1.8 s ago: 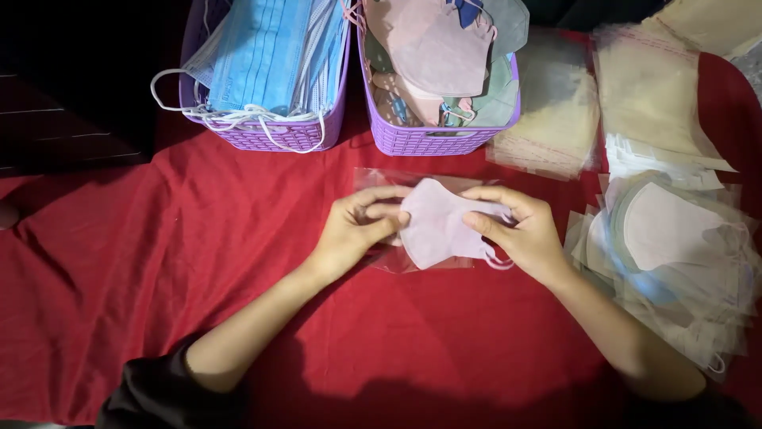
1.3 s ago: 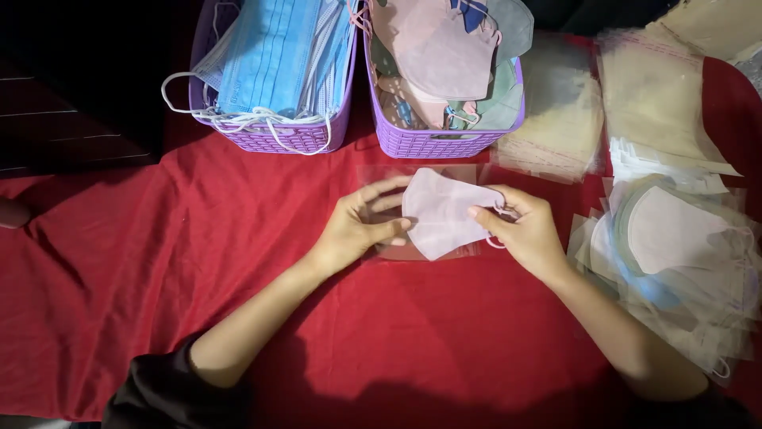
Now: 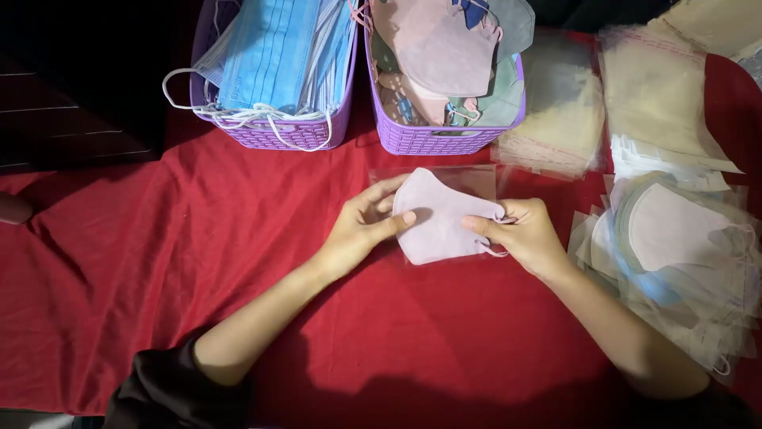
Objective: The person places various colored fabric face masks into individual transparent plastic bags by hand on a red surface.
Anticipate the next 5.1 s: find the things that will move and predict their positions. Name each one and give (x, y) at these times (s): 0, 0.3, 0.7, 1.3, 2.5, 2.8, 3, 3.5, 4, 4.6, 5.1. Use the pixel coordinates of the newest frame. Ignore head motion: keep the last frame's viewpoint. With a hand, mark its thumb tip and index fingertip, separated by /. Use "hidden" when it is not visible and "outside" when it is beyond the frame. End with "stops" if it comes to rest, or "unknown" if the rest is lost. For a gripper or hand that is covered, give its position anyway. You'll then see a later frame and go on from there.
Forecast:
pale lilac folded face mask: (438, 218) (435, 223) (444, 213) (441, 213) (442, 226) (598, 231) (634, 257) (650, 262) stops
clear plastic bag: (436, 212) (438, 222) (452, 213) (456, 213) (457, 229) (610, 242) (644, 265) (662, 269) stops
pale lilac folded face mask: (443, 50) (443, 50) (443, 50) (443, 50) (443, 50) (443, 50) (443, 50) (443, 50) (443, 50) (451, 50) (463, 85)
left hand: (414, 216)/(415, 174) (414, 217)/(418, 186) (409, 209)/(414, 185) (414, 215)/(422, 190) (396, 213)/(406, 194) (428, 261)/(437, 216) (427, 264)/(442, 215) (424, 256)/(432, 207) (435, 177)/(436, 161) (432, 91)/(438, 68) (410, 95)/(420, 114)
right hand: (467, 228)/(468, 218) (463, 228)/(467, 228) (470, 221)/(480, 230) (472, 219)/(475, 219) (510, 214)/(505, 210) (669, 254)/(662, 235) (715, 266)/(701, 259) (495, 254)/(500, 226) (438, 262)/(433, 220) (438, 269)/(434, 225) (471, 237)/(475, 186)

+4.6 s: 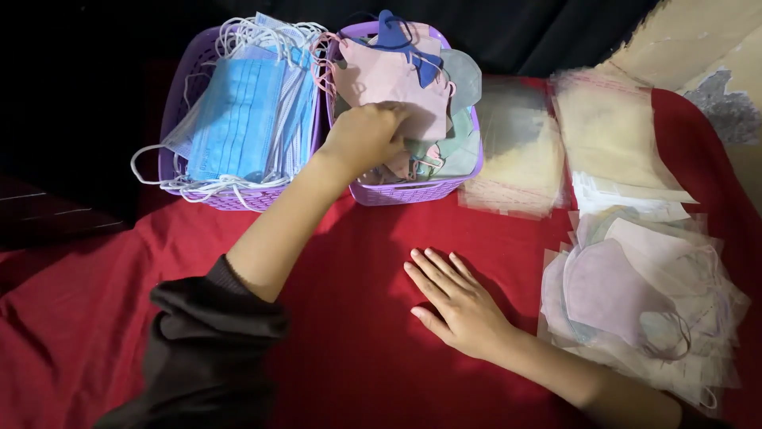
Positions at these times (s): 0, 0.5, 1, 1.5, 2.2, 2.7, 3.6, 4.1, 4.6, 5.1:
pale lilac folded face mask: (411, 98) (414, 140) (401, 268) (398, 281) (397, 284) (396, 278) (406, 237) (403, 256) (414, 230) (413, 256)
clear plastic bag: hidden hidden (520, 154) (504, 160) (421, 273) (425, 282) (395, 243) (386, 242) (393, 223) (409, 248)
left hand: (396, 137)/(400, 114) (364, 154)/(376, 168) (378, 269)/(387, 263) (380, 270)/(389, 227) (351, 229)/(403, 259) (388, 282)/(399, 261) (368, 236)/(368, 226) (361, 242)/(362, 231) (359, 249)/(363, 242) (371, 253)/(365, 210)
right hand: (414, 310)/(406, 267) (440, 279)/(441, 227) (470, 262)/(457, 230) (530, 189)/(525, 177) (463, 266)/(443, 268) (470, 232)/(456, 202) (487, 227)/(435, 230) (429, 258)/(425, 257) (466, 232)/(444, 225) (453, 251)/(446, 242)

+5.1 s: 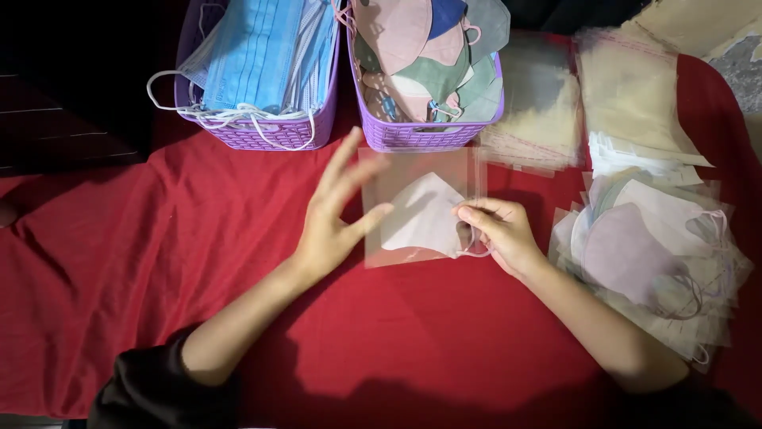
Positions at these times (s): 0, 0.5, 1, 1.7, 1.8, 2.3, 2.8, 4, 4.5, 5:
pale lilac folded face mask: (424, 218) (420, 215) (414, 216) (509, 161) (553, 135) (489, 170) (459, 207) (440, 211) (443, 209) (435, 218)
clear plastic bag: (423, 207) (414, 208) (414, 206) (406, 197) (404, 194) (404, 198) (411, 200) (414, 207) (418, 206) (428, 214)
left hand: (389, 205)/(386, 159) (400, 217)/(395, 186) (396, 216)/(394, 177) (381, 202)/(383, 168) (380, 201)/(382, 166) (383, 203)/(385, 166) (393, 208)/(394, 176) (397, 214)/(388, 169) (406, 219)/(402, 173) (410, 220)/(409, 180)
right hand: (465, 214)/(458, 207) (452, 222)/(449, 218) (448, 220)/(442, 219) (537, 176)/(546, 159) (579, 153)/(594, 148) (523, 180)/(529, 166) (494, 202)/(488, 186) (476, 214)/(481, 183) (478, 206)/(479, 187) (467, 210)/(467, 191)

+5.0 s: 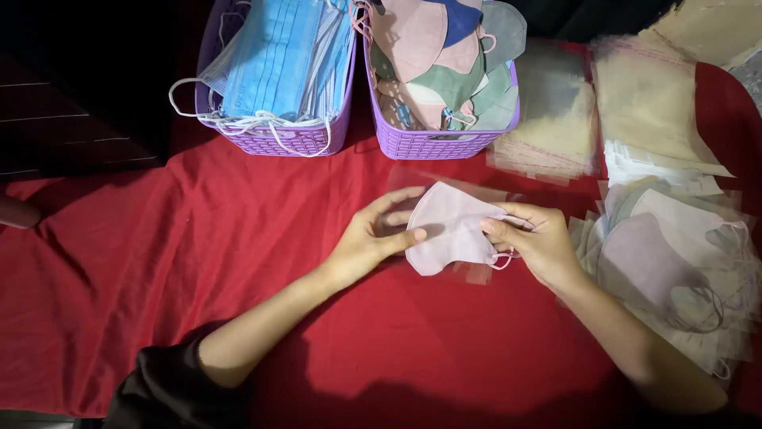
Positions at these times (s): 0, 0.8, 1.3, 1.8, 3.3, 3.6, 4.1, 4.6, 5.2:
pale lilac folded face mask: (450, 229) (443, 228) (447, 226) (447, 232) (434, 231) (570, 223) (642, 222) (656, 231) (656, 231)
clear plastic bag: (443, 224) (451, 225) (454, 227) (459, 231) (448, 240) (580, 232) (651, 233) (665, 239) (665, 239)
left hand: (426, 231)/(425, 190) (429, 233)/(428, 193) (429, 238)/(431, 217) (434, 241)/(438, 231) (415, 240)/(402, 173) (422, 261)/(428, 200) (420, 262)/(428, 201) (423, 263)/(425, 205) (438, 156)/(444, 114)
right hand: (482, 221)/(482, 202) (477, 226)/(476, 215) (481, 225)/(479, 216) (470, 229)/(471, 221) (474, 232)/(477, 211) (636, 231)/(645, 210) (650, 256)/(684, 219) (503, 267)/(513, 218) (424, 283)/(412, 239)

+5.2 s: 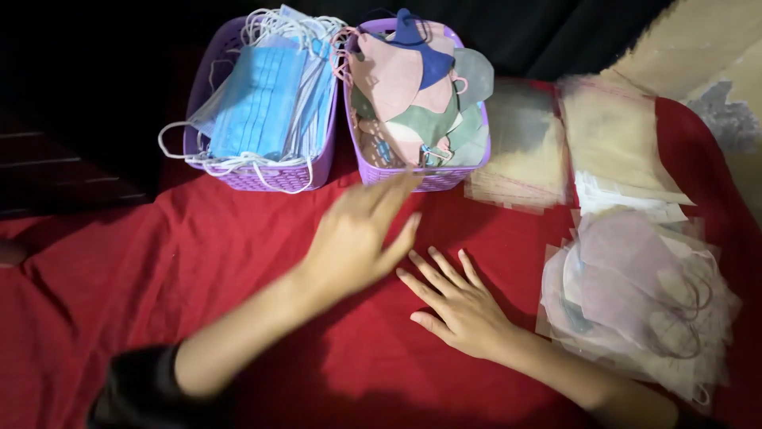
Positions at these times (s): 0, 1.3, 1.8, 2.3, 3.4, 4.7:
peach pink folded face mask: (388, 75) (416, 230) (421, 261) (414, 271) (414, 277) (417, 260)
clear plastic bag: hidden hidden (530, 157) (521, 159) (462, 264) (437, 266)
left hand: (421, 197)/(424, 159) (366, 235)/(376, 239) (397, 260)/(408, 250) (396, 264)/(413, 236) (368, 219)/(410, 257) (389, 266)/(407, 243)
right hand: (413, 316)/(401, 272) (501, 243)/(457, 235) (503, 240)/(490, 233) (539, 201)/(532, 192) (503, 261)/(510, 281) (450, 255)/(452, 214)

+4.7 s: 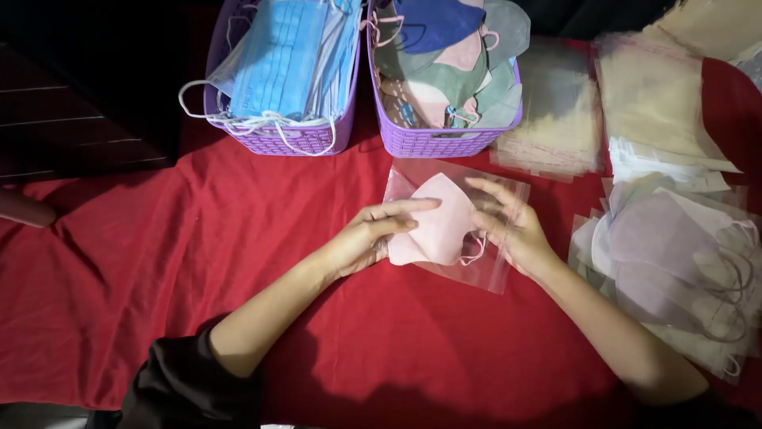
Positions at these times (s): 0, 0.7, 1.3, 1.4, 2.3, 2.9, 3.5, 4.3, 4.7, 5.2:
peach pink folded face mask: (433, 222) (440, 219) (439, 222) (439, 223) (464, 196) (547, 164) (533, 173) (483, 218) (480, 215) (469, 230)
clear plastic bag: (455, 226) (440, 238) (435, 221) (434, 223) (425, 208) (424, 198) (430, 207) (431, 216) (426, 211) (431, 217)
left hand: (405, 227)/(423, 205) (400, 228)/(428, 242) (421, 217)/(422, 190) (423, 221)/(416, 190) (400, 203)/(402, 168) (392, 198)/(400, 162) (398, 205)/(406, 167) (412, 215)/(422, 179) (396, 197)/(421, 178) (402, 228)/(435, 183)
right hand: (467, 217)/(471, 175) (512, 191)/(463, 206) (468, 227)/(464, 220) (469, 223)/(464, 216) (503, 194)/(508, 178) (560, 195)/(619, 171) (555, 191)/(591, 153) (508, 210)/(511, 185) (503, 206)/(508, 178) (488, 219)/(485, 203)

